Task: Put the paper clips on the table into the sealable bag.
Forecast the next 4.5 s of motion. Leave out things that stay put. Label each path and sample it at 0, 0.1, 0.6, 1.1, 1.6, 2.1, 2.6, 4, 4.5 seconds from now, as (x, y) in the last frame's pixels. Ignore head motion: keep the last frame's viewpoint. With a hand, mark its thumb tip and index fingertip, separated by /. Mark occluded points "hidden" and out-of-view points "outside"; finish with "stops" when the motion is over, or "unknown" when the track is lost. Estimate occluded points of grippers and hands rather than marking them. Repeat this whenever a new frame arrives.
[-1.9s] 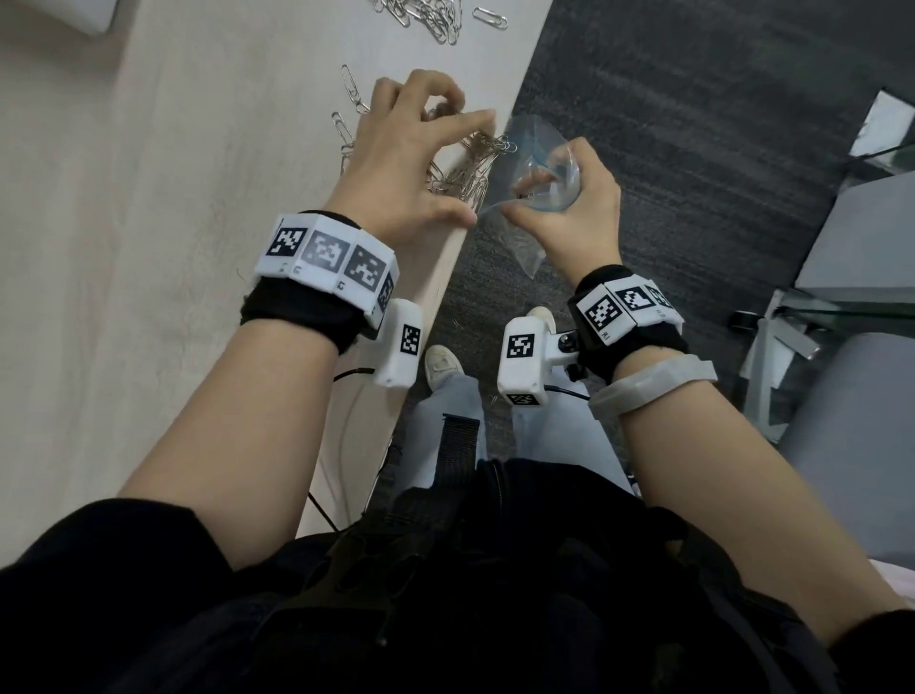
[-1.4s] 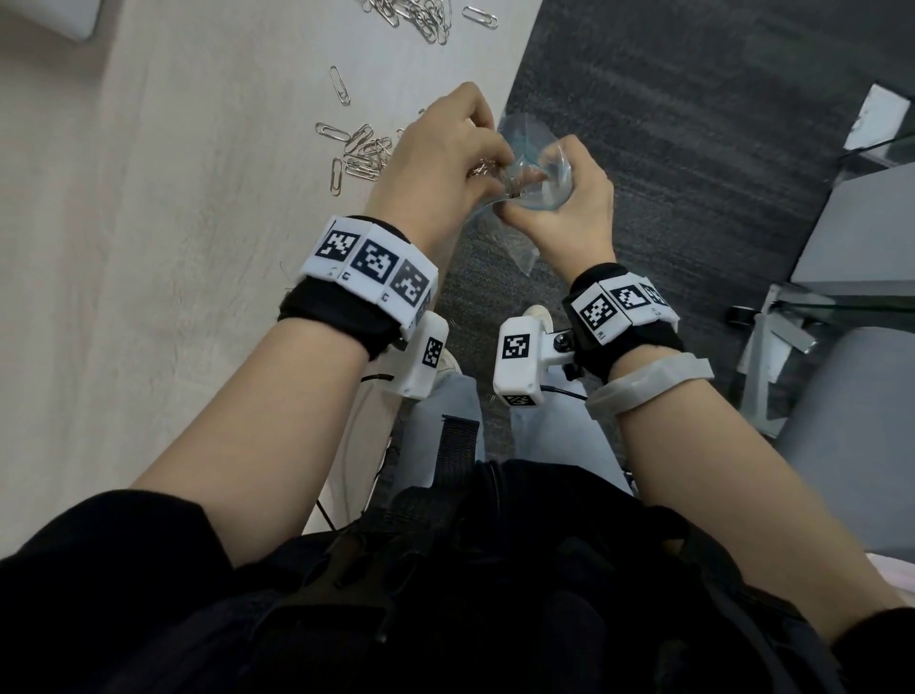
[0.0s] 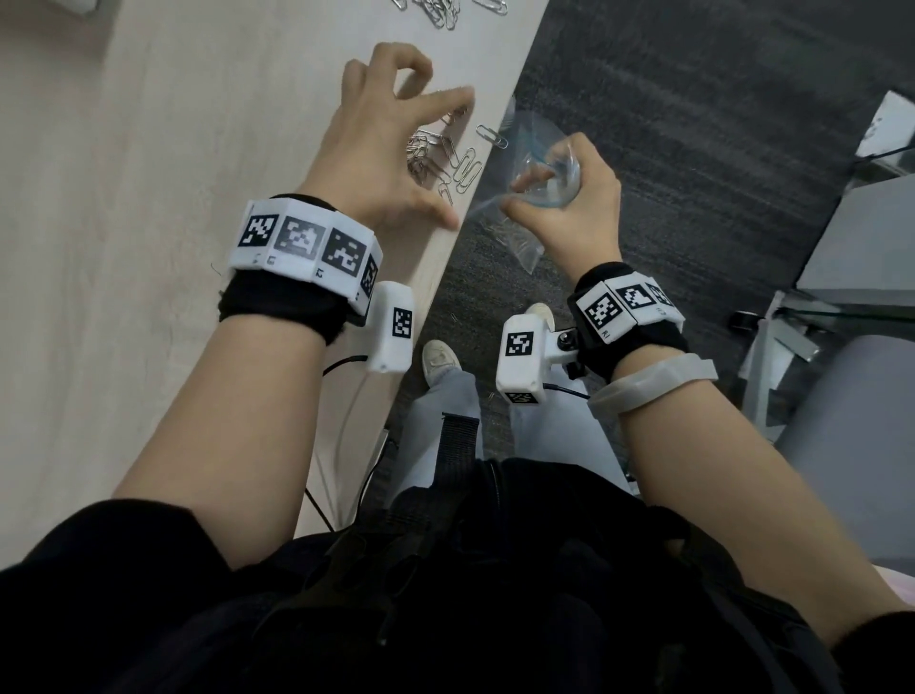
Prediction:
clear sealable plastic bag: (529, 175) (529, 170) (535, 167) (527, 173) (535, 173) (528, 182) (528, 188) (577, 49) (569, 44)
small bunch of silver paper clips: (443, 160) (447, 152) (484, 147) (469, 143) (490, 154) (415, 169) (476, 163) hidden hidden
large pile of silver paper clips: (437, 10) (437, 10) (437, 10) (437, 10) (437, 10) (437, 10) (437, 10) (437, 10) outside
left hand: (473, 224)/(467, 93) (480, 204)/(477, 103) (509, 168)/(509, 146) (464, 172)/(448, 60) (501, 167)/(507, 151) (417, 173)/(384, 110) (473, 185)/(471, 150) outside outside
right hand: (490, 193)/(537, 176) (492, 191)/(535, 173) (497, 185)/(541, 169) (486, 192)/(535, 174) (496, 188)/(541, 174) (492, 199)/(537, 183) (493, 203)/(537, 189) (531, 65)/(576, 49) (531, 55)/(569, 41)

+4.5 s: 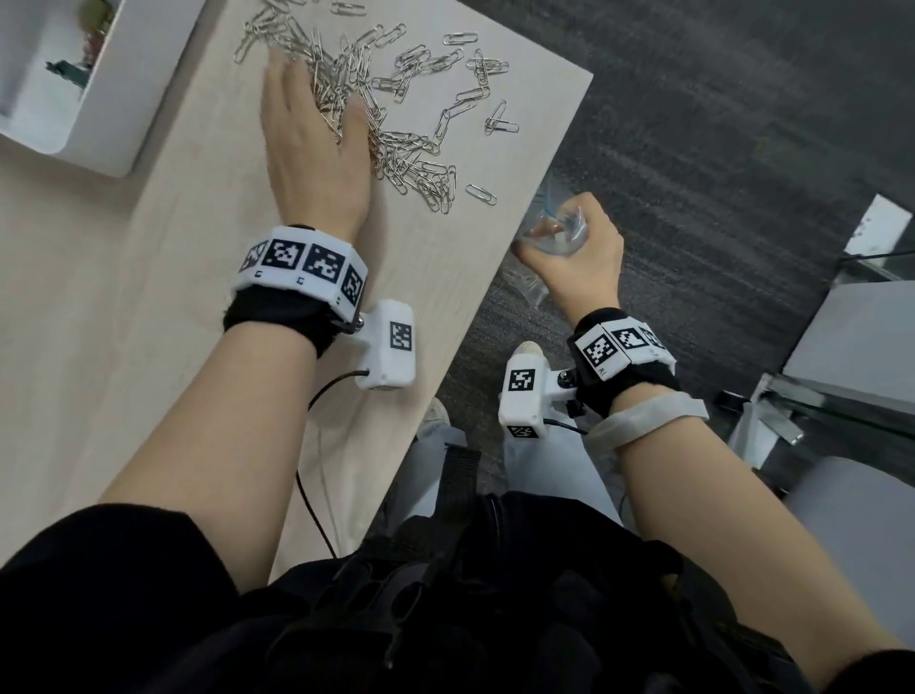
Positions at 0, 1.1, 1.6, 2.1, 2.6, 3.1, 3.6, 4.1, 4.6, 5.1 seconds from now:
clear sealable plastic bag: (550, 232) (563, 217) (564, 218) (577, 217) (572, 217) (582, 212) (577, 221) (562, 236) (559, 245) (563, 244)
large pile of silver paper clips: (375, 103) (410, 108) (425, 122) (343, 100) (409, 144) (342, 108) (340, 112) (404, 134) (439, 171) (459, 189)
left hand: (351, 96)/(293, 60) (403, 18)/outside (414, 75)/(423, 73) (477, 91)/(467, 84) (399, 38)/outside (491, 60)/(490, 47) (468, 137)/(467, 144) (423, 112)/(384, 42) (485, 199)/(465, 131) (493, 232)/(494, 160)
right hand: (516, 237)/(551, 228) (526, 226)/(563, 218) (525, 228)/(567, 217) (542, 227)/(585, 221) (541, 226)/(574, 225) (547, 223)/(585, 215) (546, 230)/(583, 223) (527, 247)/(568, 237) (520, 254)/(566, 244) (527, 253)/(571, 245)

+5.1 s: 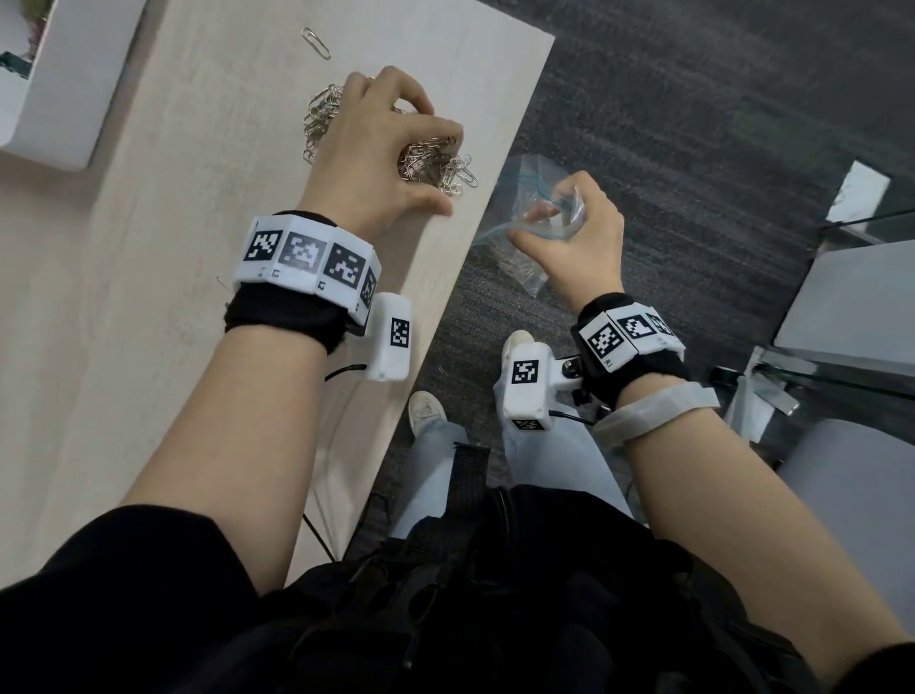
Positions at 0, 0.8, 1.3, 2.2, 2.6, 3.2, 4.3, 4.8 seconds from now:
clear sealable plastic bag: (536, 212) (536, 213) (532, 214) (535, 213) (531, 212) (528, 215) (520, 232) (520, 239)
large pile of silver paper clips: (426, 160) (346, 127) (451, 182) (341, 125) stops
left hand: (464, 203)/(460, 129) (504, 200)/(503, 175) (480, 256)/(479, 141) (505, 222)/(517, 185) (474, 215)/(518, 182) (474, 273)/(494, 157) (436, 257)/(424, 185) (468, 220)/(472, 174)
right hand: (501, 225)/(544, 212) (495, 225)/(540, 211) (492, 227)/(536, 215) (493, 229)/(532, 213) (493, 228)/(538, 213) (485, 229)/(532, 216) (482, 246)/(530, 232) (484, 253)/(529, 237)

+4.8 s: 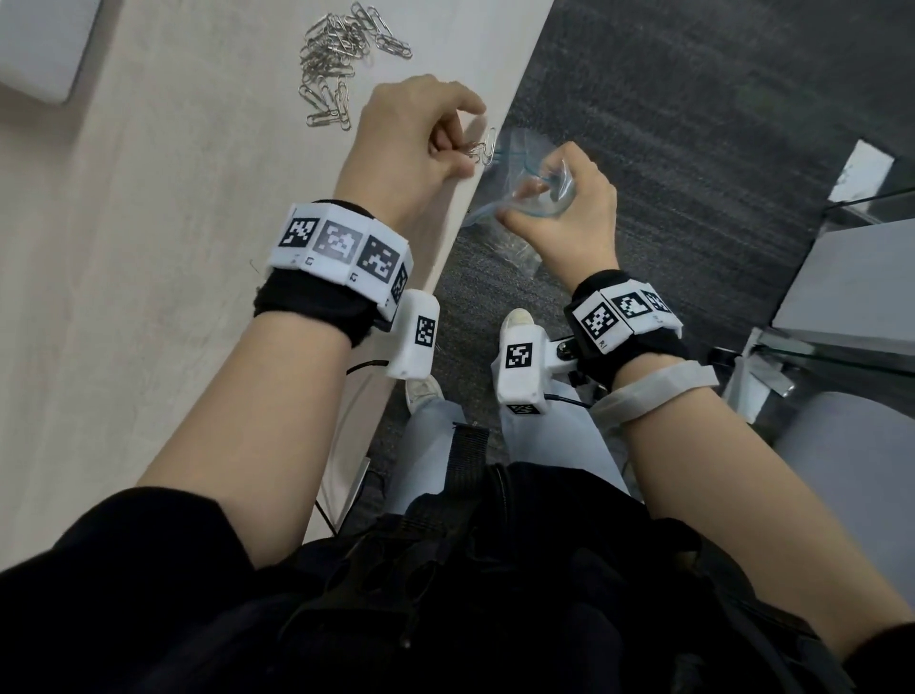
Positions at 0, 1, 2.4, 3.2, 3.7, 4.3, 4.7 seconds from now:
clear sealable plastic bag: (526, 186) (531, 162) (530, 184) (518, 195) (526, 189) (521, 193) (519, 193)
large pile of silver paper clips: (340, 54) (354, 28) (374, 123) (445, 166) (482, 179) (432, 147) (450, 152)
left hand: (473, 164)/(477, 115) (386, 11)/outside (386, 95)/(368, 73) (465, 176)/(468, 155) (499, 206)/(510, 157) (358, 111)/(335, 52) (436, 170)/(437, 99)
right hand: (488, 201)/(536, 184) (487, 174)/(532, 165) (495, 199)/(537, 184) (477, 209)/(522, 193) stops

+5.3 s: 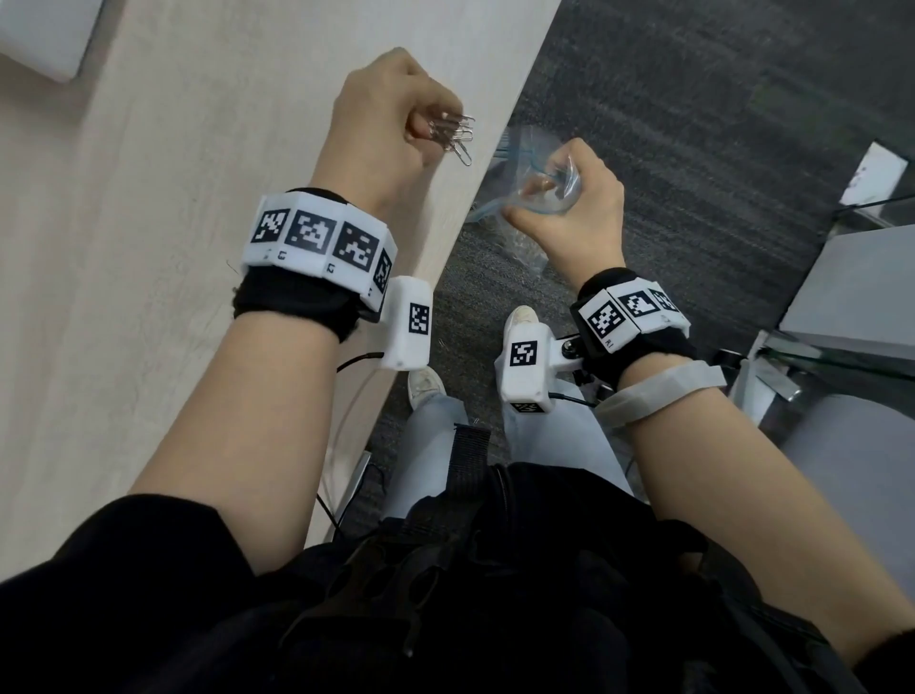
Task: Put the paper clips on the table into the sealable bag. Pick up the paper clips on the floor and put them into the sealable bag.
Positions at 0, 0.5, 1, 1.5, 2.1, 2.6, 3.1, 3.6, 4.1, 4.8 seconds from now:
clear sealable plastic bag: (530, 180) (535, 186) (533, 196) (536, 283) (586, 368) (566, 351) (522, 319) (495, 314) (487, 307) (480, 309)
large pile of silver paper clips: (452, 133) (493, 169) hidden hidden hidden hidden hidden hidden hidden hidden
left hand: (418, 140)/(455, 107) (494, 172)/(509, 159) (477, 186)/(517, 163) (515, 297)/(517, 253) (545, 373)/(547, 374) (475, 335)/(482, 333) (437, 303)/(440, 302) (425, 308)/(426, 305) (422, 315)/(423, 307) (417, 314)/(419, 312)
right hand: (495, 196)/(538, 183) (494, 202)/(535, 189) (495, 209)/(541, 196) (507, 294)/(557, 294) (574, 386)/(622, 382) (561, 359)/(591, 363) (521, 327)/(539, 328) (494, 319)/(513, 317) (485, 313)/(503, 307) (478, 313)/(495, 313)

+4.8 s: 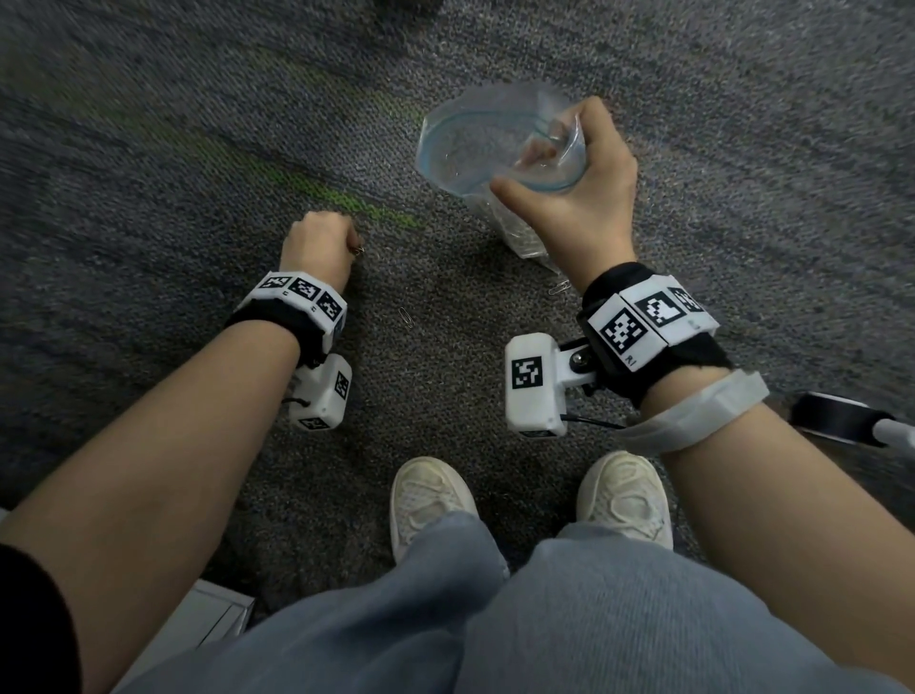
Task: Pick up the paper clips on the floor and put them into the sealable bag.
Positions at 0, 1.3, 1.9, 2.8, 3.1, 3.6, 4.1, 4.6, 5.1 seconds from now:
clear sealable plastic bag: (503, 152) (513, 170) (530, 163) (702, 178) (701, 187) (678, 183) (707, 178) outside hidden
silver paper clip: (560, 286) (560, 286) (571, 290) (585, 294) hidden hidden hidden hidden hidden
left hand: (346, 250)/(352, 248) (400, 311)/(400, 303) (399, 310)/(400, 306) (548, 289)/(544, 270) (559, 290)/(554, 280) (522, 153)/(530, 162) (666, 178)/(657, 161) (825, 95)/(854, 59) unknown
right hand: (495, 177)/(558, 155) (508, 190)/(573, 169) (522, 176)/(594, 149) (690, 194)/(787, 185) (686, 200)/(779, 188) (655, 198)/(750, 178) (653, 201)/(758, 181) outside unknown

